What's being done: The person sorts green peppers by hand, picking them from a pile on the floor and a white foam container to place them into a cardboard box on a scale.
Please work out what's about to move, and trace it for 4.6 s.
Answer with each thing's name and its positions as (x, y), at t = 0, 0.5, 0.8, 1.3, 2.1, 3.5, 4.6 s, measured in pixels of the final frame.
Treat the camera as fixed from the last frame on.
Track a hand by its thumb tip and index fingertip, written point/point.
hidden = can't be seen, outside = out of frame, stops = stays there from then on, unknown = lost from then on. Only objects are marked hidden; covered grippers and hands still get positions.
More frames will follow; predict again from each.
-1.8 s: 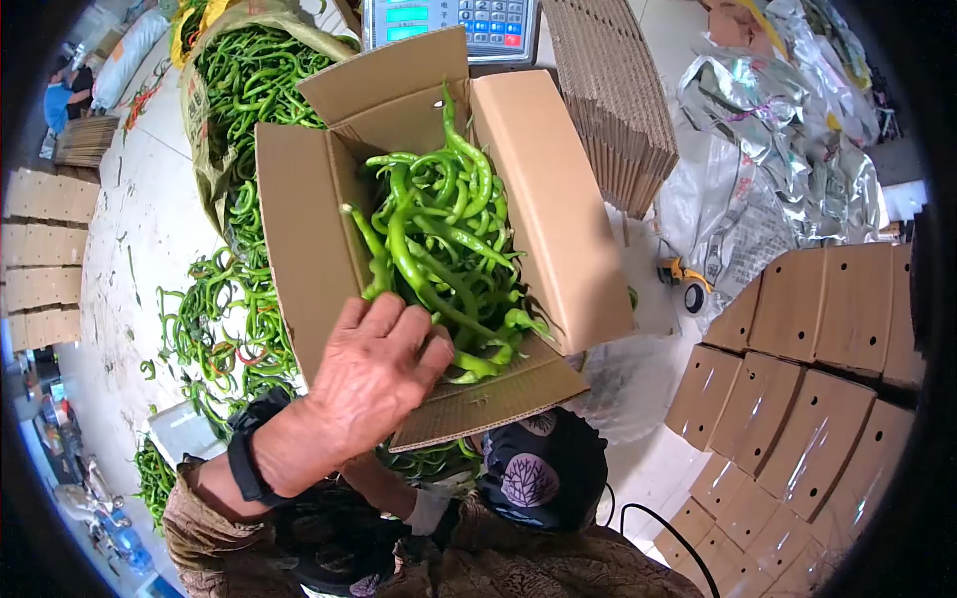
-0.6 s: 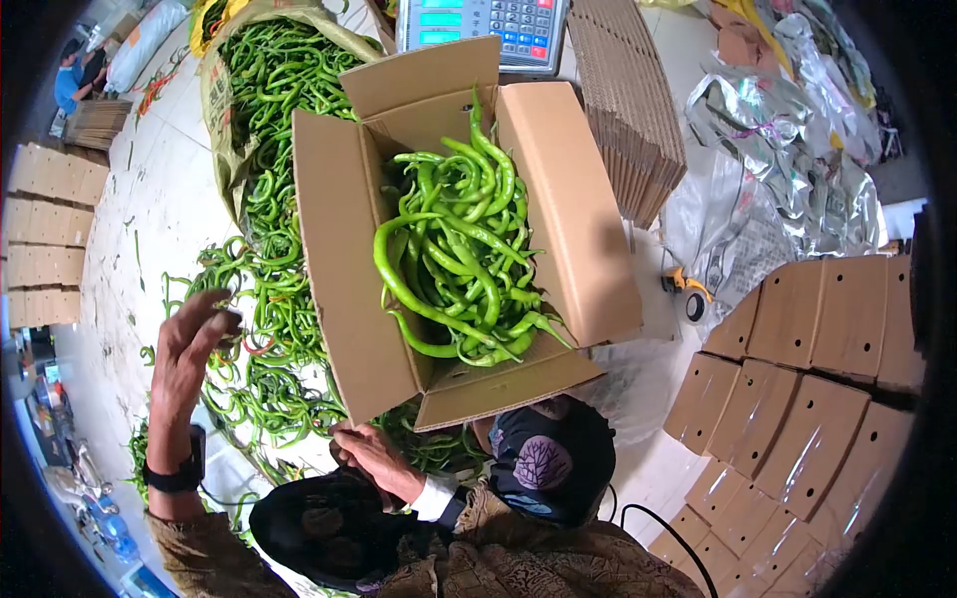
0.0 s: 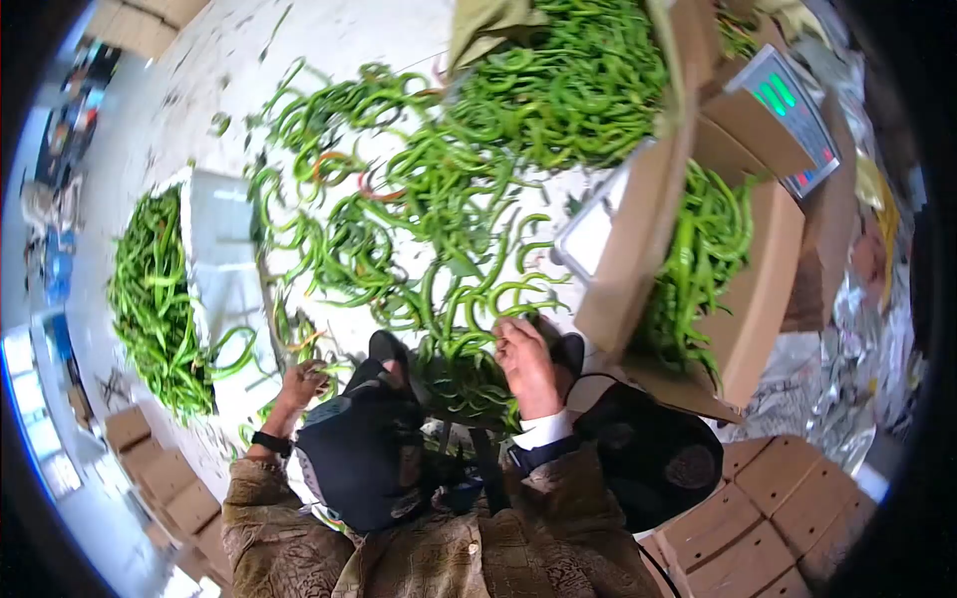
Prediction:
bunch of curly green peppers: hidden (347, 261) (377, 271) (445, 283) (414, 301) (411, 318) (398, 321)
bunch of long curved green peppers: hidden hidden hidden (307, 233) (307, 233) (276, 240) (306, 282)
left hand: (323, 371)/(327, 361) (356, 313)/(355, 294) (390, 335)/(386, 324) (345, 260)/(330, 249) (374, 289)/(380, 278) (259, 228)/(259, 225) (300, 282)/(292, 271)
right hand: (511, 322)/(504, 317) (431, 325)/(426, 326) (394, 309)/(389, 313) (432, 307)/(430, 293) (418, 335)/(414, 320) (415, 313)/(414, 306) (404, 314)/(402, 306)

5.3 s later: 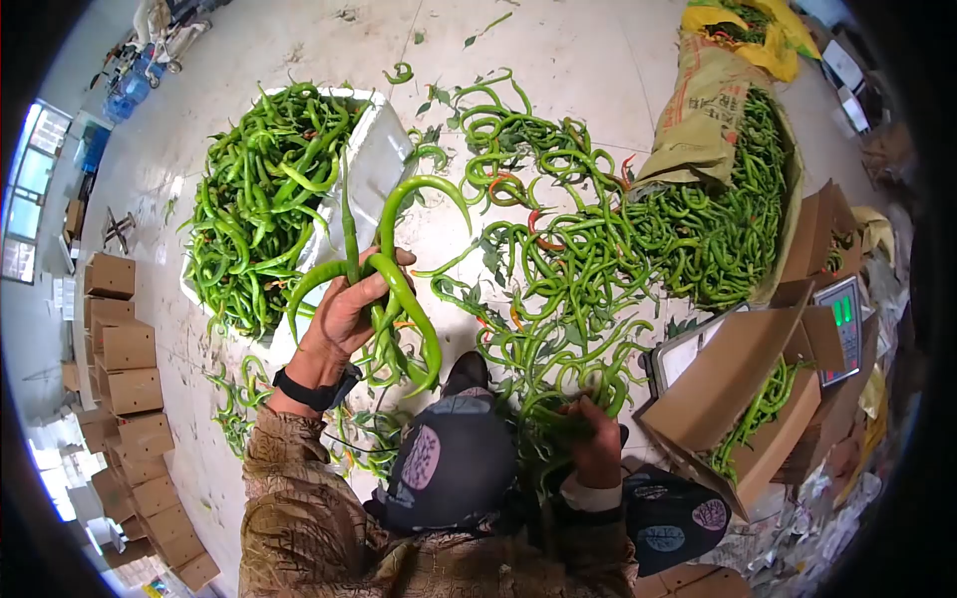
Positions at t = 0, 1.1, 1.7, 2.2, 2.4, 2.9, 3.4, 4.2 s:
bunch of curly green peppers: (556, 423) (623, 483) (614, 498) hidden hidden hidden hidden (635, 474)
bunch of long curved green peppers: (381, 284) (628, 498) (730, 470) (711, 479) (714, 487) (724, 514) (755, 497) (769, 465)
left hand: (385, 280)/(408, 259) (672, 530)/(673, 510) (767, 483)/(765, 460) (745, 486)/(746, 470) (739, 516)/(739, 491) (714, 548)/(738, 546) (744, 530)/(766, 530) (777, 482)/(787, 468)
right hand: (584, 401)/(583, 392) (618, 486)/(616, 464) (629, 490)/(623, 464) (649, 506)/(670, 475) (657, 500)/(663, 468) (668, 506)/(674, 475) (657, 502)/(658, 471) (610, 492)/(609, 475)

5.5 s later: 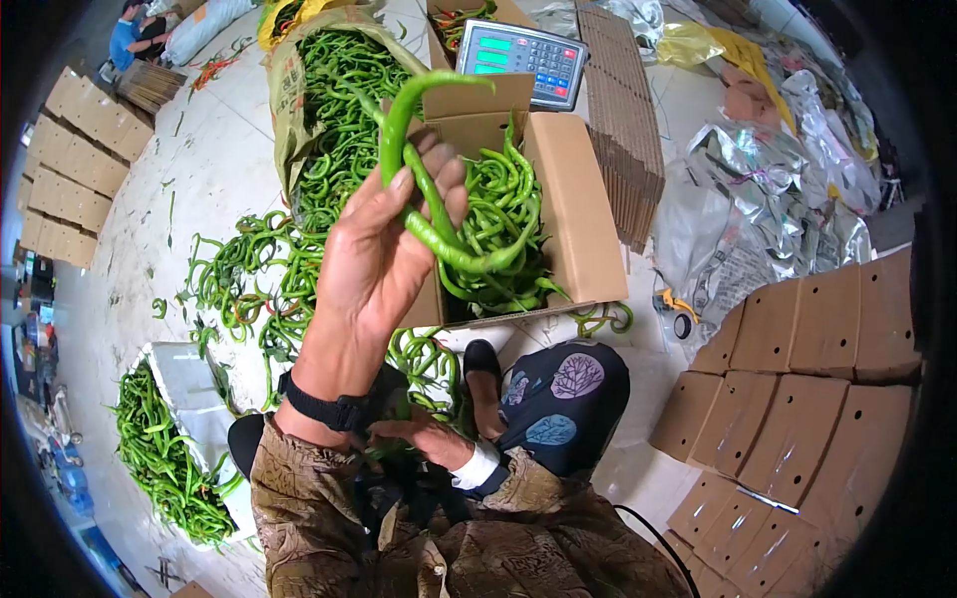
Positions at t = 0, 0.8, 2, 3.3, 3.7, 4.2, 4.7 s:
bunch of curly green peppers: hidden (391, 425) (386, 425) (390, 382) (371, 403) (397, 395) (417, 366)
bunch of long curved green peppers: (426, 194) (463, 219) (450, 253) stops
left hand: (400, 174)/(425, 138) (509, 267)/(511, 245) (328, 460)/(336, 440) (375, 434)/(362, 407) (319, 440)/(342, 415) (390, 478)/(384, 451) (322, 529)/(321, 519)
right hand: (384, 436)/(375, 430) (375, 433)/(375, 436) (389, 417)/(376, 415) (366, 450)/(358, 414) (476, 418)/(468, 414) (384, 450)/(374, 421) (391, 413)/(390, 379)

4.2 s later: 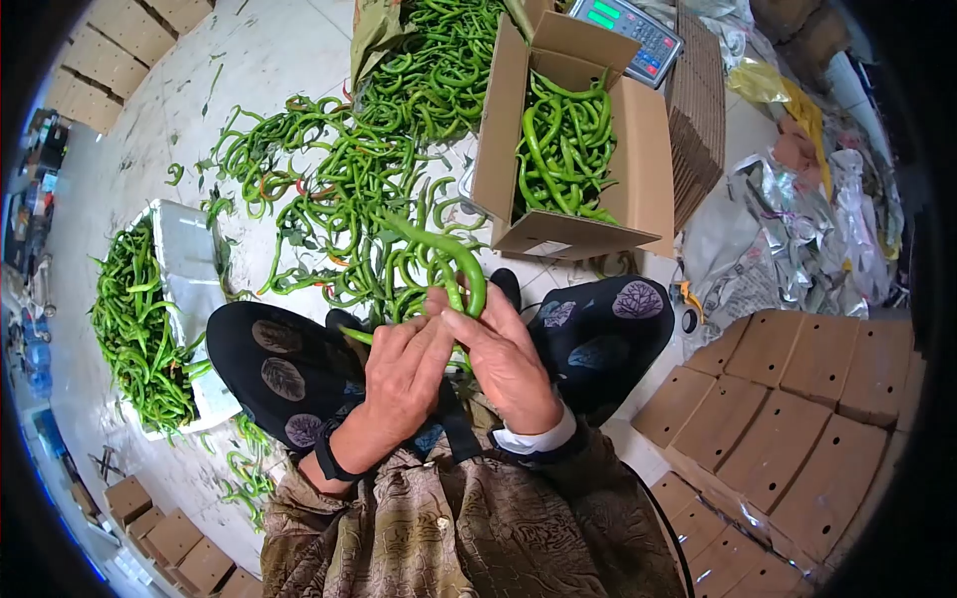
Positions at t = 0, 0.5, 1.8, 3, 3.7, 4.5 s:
bunch of curly green peppers: (453, 277) (483, 251) (555, 110) stops
thick long green pepper: hidden hidden hidden (342, 268) (277, 259) (260, 266)
left hand: (437, 357)/(451, 316) (344, 405)/(353, 387) (331, 285)/(334, 268) (329, 295)/(329, 289) (259, 297)/(263, 290) (227, 283)/(238, 282)
right hand: (458, 311)/(449, 280) (482, 267)/(486, 234) (381, 295)/(386, 287) (352, 273)/(357, 269) (291, 231)/(290, 227) (295, 236)/(292, 221)

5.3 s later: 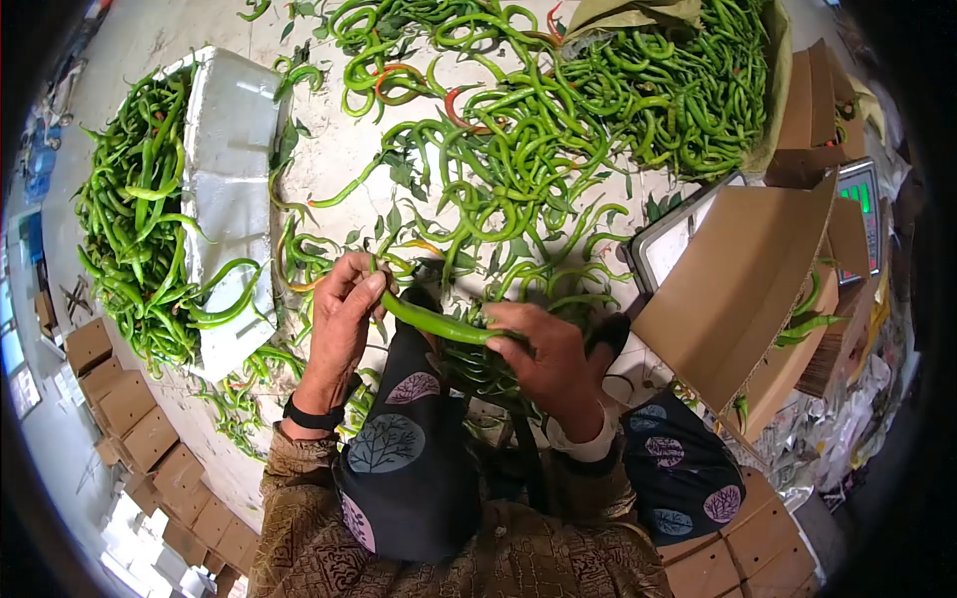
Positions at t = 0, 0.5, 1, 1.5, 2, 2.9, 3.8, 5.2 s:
thick long green pepper: (434, 321) (468, 312) (501, 307) (522, 305) (553, 304) (654, 259) (634, 355) (661, 371)
small bunch of slender green peppers: hidden hidden hidden (481, 269) (520, 281) (604, 274) (596, 398) (639, 396)
left hand: (379, 278)/(383, 272) (480, 303)/(483, 292) (462, 268)/(453, 261) (477, 314)/(473, 315) (469, 243)/(480, 218) (464, 346)/(509, 326) (533, 570)/(580, 547) (579, 567)/(590, 539)
right hand: (495, 341)/(495, 310) (499, 367)/(502, 355) (506, 343)/(508, 342) (505, 320)/(499, 314) (535, 308)/(530, 309) (678, 331)/(665, 322) (660, 562)/(667, 520) (672, 535)/(675, 504)

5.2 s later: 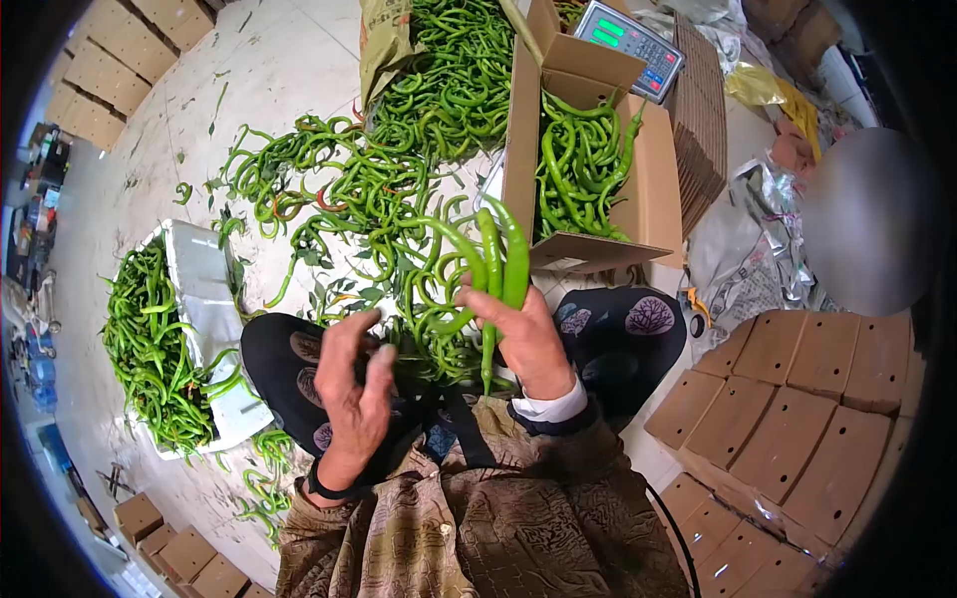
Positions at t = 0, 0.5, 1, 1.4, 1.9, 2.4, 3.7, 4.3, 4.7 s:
thick long green pepper: (516, 262) (399, 331) (409, 335) (500, 201) (418, 179) (625, 206) stops
small bunch of slender green peppers: (476, 274) (417, 275) (432, 284) (553, 166) (591, 173) (591, 173) hidden hidden hidden
curled green pepper: hidden hidden hidden hidden hidden hidden (377, 185) (339, 200) (342, 177)
left hand: (394, 349)/(380, 314) (406, 289)/(423, 267) (426, 289)/(449, 257) (588, 142)/(589, 122) (489, 105)/(491, 104) (300, 185)/(308, 173) (361, 185)/(370, 168) (329, 184)/(329, 181) (367, 225)/(373, 196)
right hand: (472, 297)/(465, 278) (498, 344)/(496, 318) (495, 364)/(467, 325) (662, 290)/(618, 246) (584, 303)/(573, 288) (467, 264)/(459, 259) (433, 321)/(435, 324) (411, 289)/(412, 286) (414, 292)/(414, 289)

